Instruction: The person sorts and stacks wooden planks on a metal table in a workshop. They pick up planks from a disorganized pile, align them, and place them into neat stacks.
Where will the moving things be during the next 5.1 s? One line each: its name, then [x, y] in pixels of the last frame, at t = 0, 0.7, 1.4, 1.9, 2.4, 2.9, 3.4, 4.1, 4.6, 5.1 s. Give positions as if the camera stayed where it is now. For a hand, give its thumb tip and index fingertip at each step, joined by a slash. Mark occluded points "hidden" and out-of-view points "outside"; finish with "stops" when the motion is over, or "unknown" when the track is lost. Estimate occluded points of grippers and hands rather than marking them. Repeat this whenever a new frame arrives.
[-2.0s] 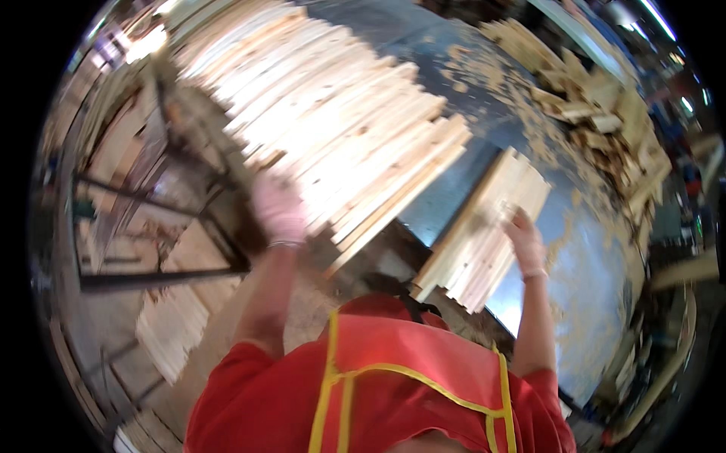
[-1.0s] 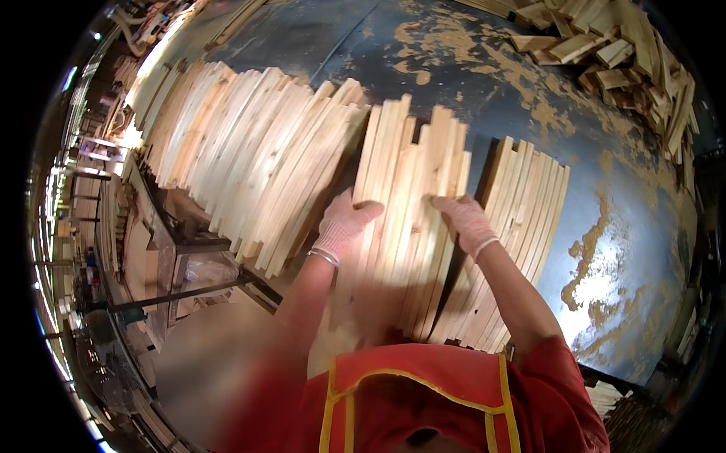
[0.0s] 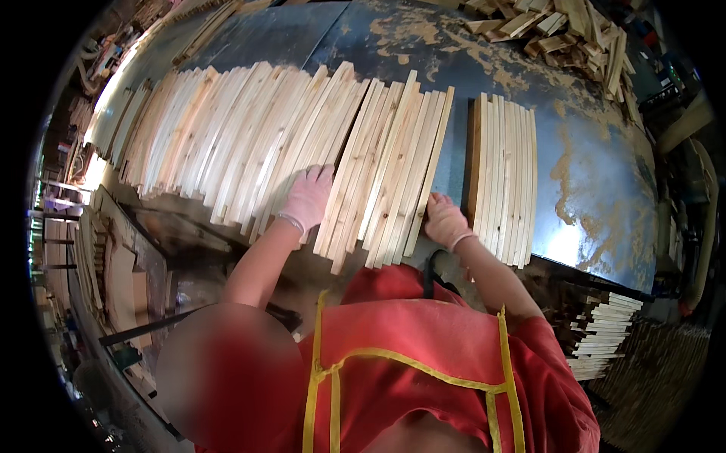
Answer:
bundle of pale wooden planks: [503, 181] [455, 172] [451, 168] [451, 168] [451, 168] [451, 168] [451, 168] hidden hidden hidden
wooden plank with brown edge: hidden [479, 175] [513, 163] [465, 159] [353, 129] [239, 120] hidden hidden hidden hidden
single pale wooden plank: hidden hidden hidden [427, 159] [341, 137] [230, 120] hidden hidden hidden hidden
left hand: [323, 196]/[327, 177] [374, 244]/[360, 212] [396, 255]/[407, 261] [420, 197]/[412, 181] [371, 194]/[353, 184] [233, 180]/[213, 154] [357, 165]/[351, 147] [522, 388]/[531, 380] [542, 421]/[545, 413] outside/[509, 448]
right hand: [431, 217]/[432, 194] [467, 190]/[486, 181] [518, 178]/[510, 158] [466, 174]/[477, 149] [392, 188]/[399, 166] [477, 252]/[481, 239] [487, 329]/[485, 318] [461, 448]/[460, 443] [408, 451]/[403, 449] outside

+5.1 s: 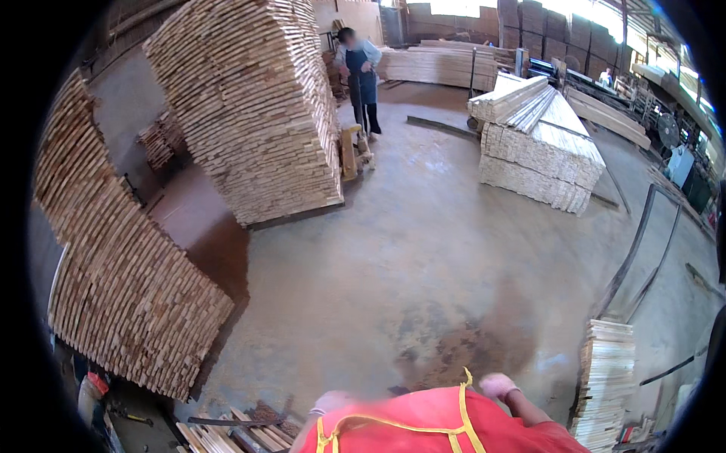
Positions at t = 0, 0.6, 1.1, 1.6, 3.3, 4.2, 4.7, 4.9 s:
left hand: [350, 407]/[345, 404] [342, 306]/[337, 309] [416, 207]/[411, 212] [388, 222]/[381, 228] [389, 118]/[388, 122] [371, 96]/[370, 98] [367, 108]/[365, 112] [362, 107]/[361, 110]
right hand: [483, 390]/[483, 387] [518, 354]/[519, 356] [502, 264]/[501, 266] [514, 205]/[515, 208] [431, 86]/[431, 85] [385, 42]/[382, 42] [368, 45]/[366, 45] [355, 49]/[353, 50]

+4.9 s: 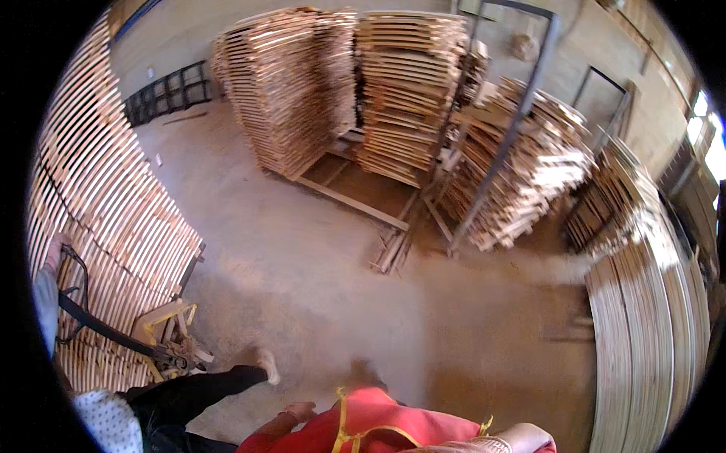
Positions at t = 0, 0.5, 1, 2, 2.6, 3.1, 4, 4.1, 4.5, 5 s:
left hand: [315, 415]/[312, 409] [327, 294]/[324, 293] [243, 236]/[245, 236] [187, 81]/[194, 78] [181, 83]/[189, 81] [167, 106]/[164, 107] [151, 148]/[150, 153] [151, 151]/[150, 156] [143, 139]/[143, 144] [143, 140]/[143, 144]
right hand: outside [454, 264]/[455, 264] [361, 179]/[363, 177] [246, 137]/[247, 137] [242, 139]/[242, 139] [230, 119]/[231, 118] [152, 77]/[148, 79] [150, 79]/[146, 81] [144, 85]/[144, 87] [141, 84]/[138, 88]

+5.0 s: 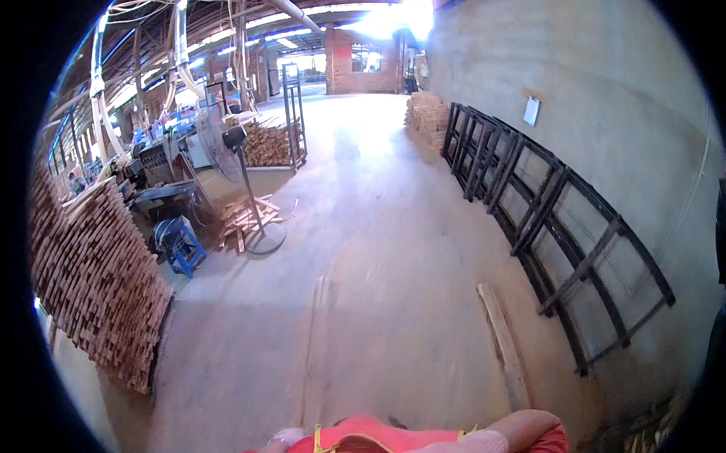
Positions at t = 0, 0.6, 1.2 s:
left hand: [314, 434]/[309, 434] [330, 307]/[326, 310] [322, 275]/[318, 286]
right hand: outside [418, 165]/[384, 166] [366, 106]/[360, 106]

